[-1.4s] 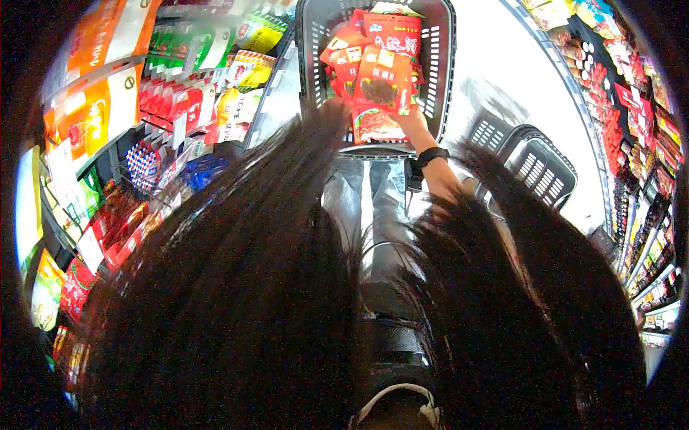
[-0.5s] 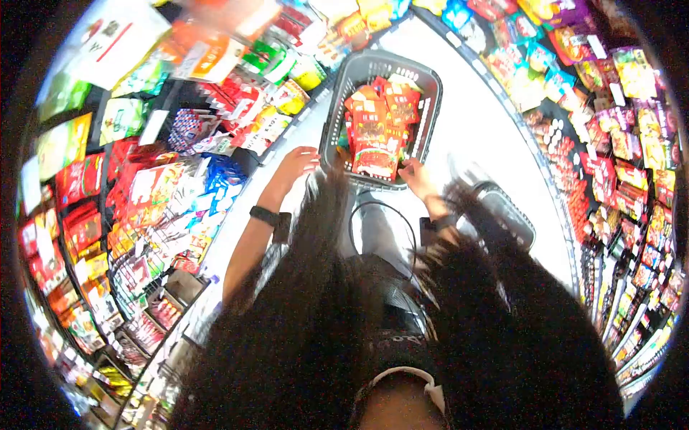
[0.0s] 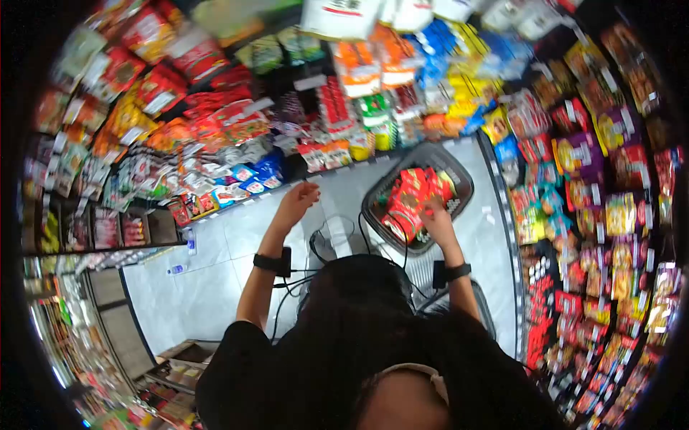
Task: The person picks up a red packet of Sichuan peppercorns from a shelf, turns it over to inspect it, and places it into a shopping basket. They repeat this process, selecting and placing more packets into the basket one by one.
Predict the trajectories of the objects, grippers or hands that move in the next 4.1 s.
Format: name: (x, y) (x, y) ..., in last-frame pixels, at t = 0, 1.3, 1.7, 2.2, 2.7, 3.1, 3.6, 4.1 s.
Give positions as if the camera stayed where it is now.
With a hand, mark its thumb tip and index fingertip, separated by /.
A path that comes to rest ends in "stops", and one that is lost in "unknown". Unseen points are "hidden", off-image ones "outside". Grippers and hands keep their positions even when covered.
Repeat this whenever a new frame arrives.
red peppercorn packet: hidden hidden (157, 91) (157, 91) (157, 91) (158, 97) (140, 111) (138, 126)
left hand: (315, 193)/(317, 189) (140, 175)/(146, 170) (151, 138)/(155, 134) (158, 118)/(152, 112) (155, 112)/(153, 105) (157, 111)/(158, 107) (143, 119)/(146, 114) (142, 136)/(145, 132)
right hand: (421, 212)/(424, 205) (197, 175)/(197, 166) (185, 134)/(187, 128) (179, 113)/(182, 104) (174, 100)/(179, 86) (171, 103)/(180, 94) (151, 117)/(156, 111) (150, 134)/(154, 127)

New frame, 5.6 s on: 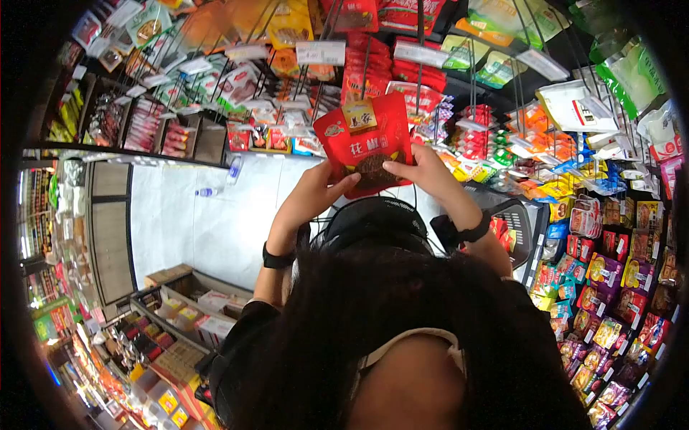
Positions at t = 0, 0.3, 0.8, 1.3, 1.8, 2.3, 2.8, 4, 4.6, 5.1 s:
red peppercorn packet: (366, 145) (371, 184) (394, 261) (485, 271) (505, 257) (491, 249) (491, 237) (491, 237) hidden hidden
left hand: (355, 177)/(349, 170) (362, 228)/(357, 214) (382, 298)/(381, 287) (480, 307)/(479, 297) (500, 267)/(499, 264) (487, 261)/(486, 257) (485, 260)/(485, 259) (315, 261)/(314, 258) (342, 157)/(342, 152) (344, 75)/(342, 66)
right hand: (387, 167)/(388, 157) (394, 211)/(394, 199) (411, 296)/(410, 283) (500, 305)/(500, 294) (512, 278)/(516, 273) (495, 273)/(496, 272) (497, 277)/(500, 276) (425, 237)/(424, 230) (396, 126)/(394, 122) (390, 77)/(390, 76)

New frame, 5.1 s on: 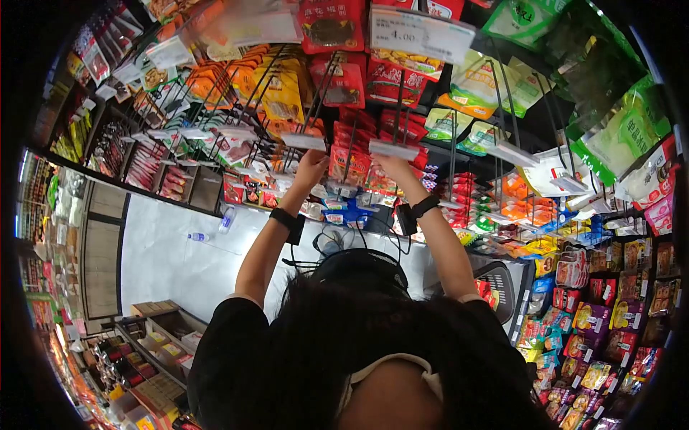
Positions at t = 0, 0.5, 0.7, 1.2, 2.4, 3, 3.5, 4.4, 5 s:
red peppercorn packet: (338, 81) (338, 81) (338, 81) hidden (327, 120) (319, 158) (324, 177) (382, 291) (451, 333)
left hand: (328, 157)/(327, 147) (326, 115)/(314, 97) (328, 106)/(318, 90) (326, 104)/(328, 96) (309, 134)/(314, 128) (308, 172)/(308, 166) (317, 197)/(316, 193) (354, 320)/(358, 309) (451, 365)/(453, 356)
right hand: (373, 157)/(373, 155) (360, 119)/(369, 100) (356, 116)/(363, 99) (338, 112)/(345, 110) (346, 135)/(348, 140) (341, 170)/(344, 171) (346, 196)/(352, 196) (372, 333)/(375, 322) (459, 374)/(461, 366)

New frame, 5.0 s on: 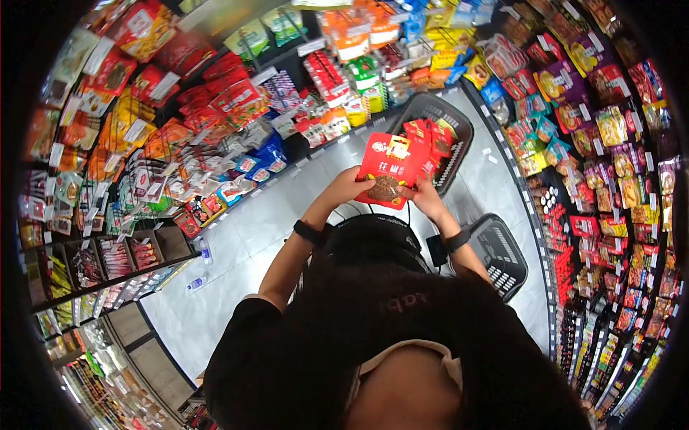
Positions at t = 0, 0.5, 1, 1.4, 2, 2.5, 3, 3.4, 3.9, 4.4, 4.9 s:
red peppercorn packet: (390, 170) (416, 168) (415, 161) (431, 149) (436, 136) stops
left hand: (373, 183)/(374, 176) (421, 157)/(419, 153) (423, 136)/(421, 137) (431, 134)/(432, 127) (417, 124)/(416, 123) (393, 118)/(393, 117) (332, 172)/(329, 164) (239, 191)/(237, 184) (192, 186)/(192, 180) (163, 136)/(161, 131) (161, 106)/(150, 105)
right hand: (399, 189)/(398, 182) (440, 172)/(439, 169) (436, 150)/(437, 152) (446, 145)/(453, 150) (445, 162)/(444, 159) (450, 183)/(452, 177) (408, 191)/(408, 182) (333, 177)/(334, 170) (210, 161)/(211, 155) (167, 109)/(167, 103) (172, 93)/(174, 76)

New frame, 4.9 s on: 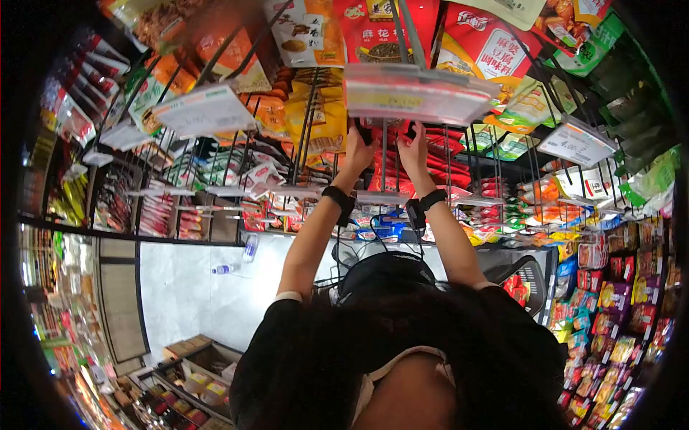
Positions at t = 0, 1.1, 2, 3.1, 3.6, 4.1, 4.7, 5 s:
red peppercorn packet: (383, 123) (387, 155) (383, 202) (437, 292) (472, 309) (517, 312) (515, 306) (519, 297)
left hand: (377, 137)/(359, 118) (375, 180)/(373, 167) (379, 238)/(376, 225) (440, 355)/(438, 345) (482, 358)/(484, 344) (537, 336)/(537, 334) (527, 320)/(536, 315) (534, 320)/(531, 319)
right hand: (399, 136)/(418, 119) (390, 184)/(402, 168) (396, 237)/(406, 219) (456, 337)/(458, 326) (497, 359)/(501, 349) (534, 343)/(535, 341) (535, 331)/(539, 331) (524, 338)/(525, 337)

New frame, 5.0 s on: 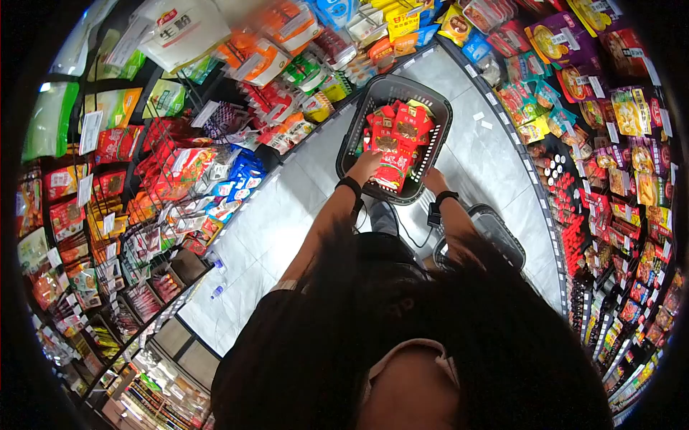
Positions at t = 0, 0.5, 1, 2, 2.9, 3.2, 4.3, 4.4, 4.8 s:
red green-peppercorn packet: (105, 188) (105, 188) (105, 188) (105, 188) (105, 188) (107, 193) (112, 213) (113, 215) (113, 230)
left hand: (381, 158)/(383, 157) (308, 176)/(314, 171) (239, 279)/(241, 272) (170, 255)/(172, 251) (127, 199)/(124, 194) (121, 195)/(118, 190) (116, 220)/(116, 213) (116, 223)/(117, 215) (119, 241)/(119, 233)
right hand: (419, 178)/(425, 174) (368, 175)/(368, 168) (265, 239)/(261, 234) (157, 228)/(160, 225) (129, 190)/(126, 180) (126, 184)/(121, 169) (112, 216)/(114, 206) (115, 218)/(116, 208) (120, 234)/(120, 225)

